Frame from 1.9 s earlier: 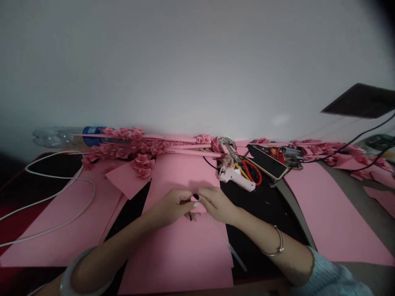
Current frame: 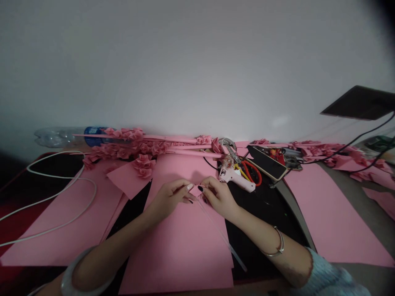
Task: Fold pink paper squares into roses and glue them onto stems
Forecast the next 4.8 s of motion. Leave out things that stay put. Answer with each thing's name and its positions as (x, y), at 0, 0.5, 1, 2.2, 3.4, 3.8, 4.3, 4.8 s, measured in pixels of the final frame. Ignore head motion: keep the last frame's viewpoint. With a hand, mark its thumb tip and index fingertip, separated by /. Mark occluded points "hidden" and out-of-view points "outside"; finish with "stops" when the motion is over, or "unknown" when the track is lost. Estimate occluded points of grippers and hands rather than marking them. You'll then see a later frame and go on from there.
left hand: (193, 187)/(194, 190) (196, 192)/(196, 192) (197, 196)/(192, 199) (194, 192)/(188, 186) (189, 203)/(193, 197) (190, 205)/(197, 193) (193, 202)/(196, 193) (195, 205)/(197, 193)
right hand: (202, 188)/(201, 190) (201, 188)/(200, 190) (199, 190)/(200, 192) (199, 189)/(205, 190) (200, 200)/(200, 205) (200, 202)/(200, 205) (203, 204)/(201, 204) (203, 205)/(201, 204)

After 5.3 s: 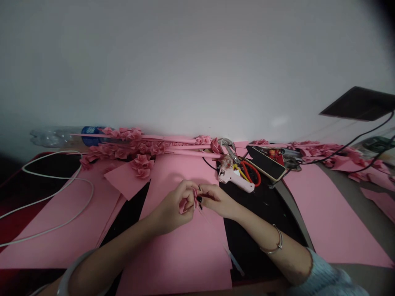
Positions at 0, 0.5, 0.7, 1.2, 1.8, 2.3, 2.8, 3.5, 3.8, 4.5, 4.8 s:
left hand: (192, 208)/(197, 195) (191, 210)/(198, 198) (191, 210)/(199, 198) (190, 212)/(199, 204) (195, 201)/(189, 209) (192, 205)/(185, 209) (191, 205)/(186, 210) (189, 200)/(189, 207) (192, 196)/(188, 206) (195, 194)/(189, 206) (196, 194)/(189, 206)

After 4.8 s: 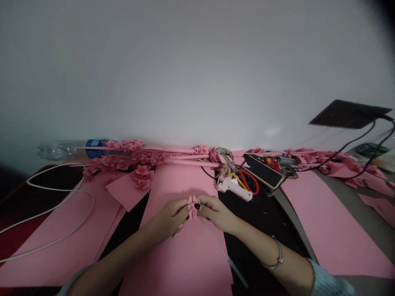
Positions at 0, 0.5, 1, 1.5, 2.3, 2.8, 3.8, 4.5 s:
right hand: (195, 206)/(199, 215) (198, 204)/(201, 213) (199, 205)/(196, 217) (197, 203)/(199, 217) (193, 206)/(192, 219) (195, 205)/(197, 216) (194, 214)/(194, 221) (197, 218)/(200, 220)

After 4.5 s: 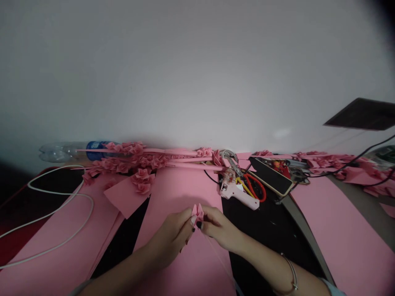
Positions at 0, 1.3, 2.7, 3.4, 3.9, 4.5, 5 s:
small folded pink paper rose: (197, 214) (195, 213) (193, 222) (193, 222) (192, 220) (192, 218) (193, 222)
left hand: (195, 216)/(190, 233) (199, 214)/(194, 226) (203, 222)/(195, 236) (199, 218)/(193, 234) (196, 210)/(191, 230) stops
right hand: (198, 229)/(201, 232) (197, 219)/(200, 227) (194, 223)/(193, 236) (195, 223)/(199, 235) unknown

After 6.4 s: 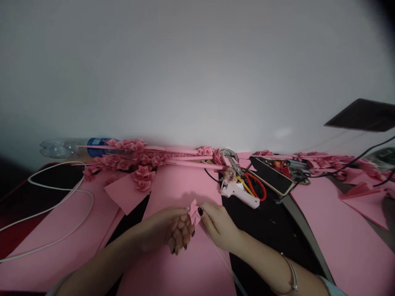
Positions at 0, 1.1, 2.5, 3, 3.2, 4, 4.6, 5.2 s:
left hand: (190, 207)/(191, 233) (199, 210)/(191, 220) (194, 204)/(183, 206) (193, 206)/(190, 209) (195, 210)/(192, 214) (195, 209)/(194, 200) (194, 209)/(197, 207) (196, 210)/(199, 209)
right hand: (203, 213)/(203, 221) (201, 212)/(202, 221) (202, 208)/(204, 218) (201, 208)/(198, 212) (199, 205)/(203, 210) (198, 205)/(204, 213) (199, 210)/(205, 216) (199, 210)/(204, 217)

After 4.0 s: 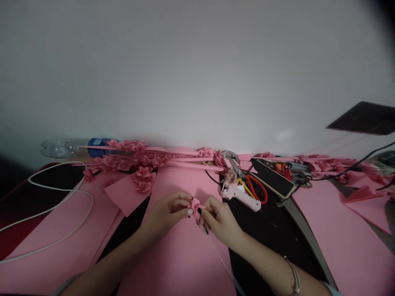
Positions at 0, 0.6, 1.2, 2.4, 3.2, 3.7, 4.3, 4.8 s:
left hand: (196, 212)/(194, 203) (195, 211)/(198, 209) (196, 212)/(199, 211) (196, 217)/(194, 213) (195, 206)/(198, 204) (195, 209)/(200, 201) (195, 212)/(197, 201) (195, 212)/(199, 209)
right hand: (199, 207)/(204, 215) (199, 213)/(205, 219) (200, 213)/(204, 220) (202, 214)/(201, 221) (204, 210)/(205, 218) (204, 207)/(207, 214) (202, 209)/(204, 215) (201, 211)/(198, 202)

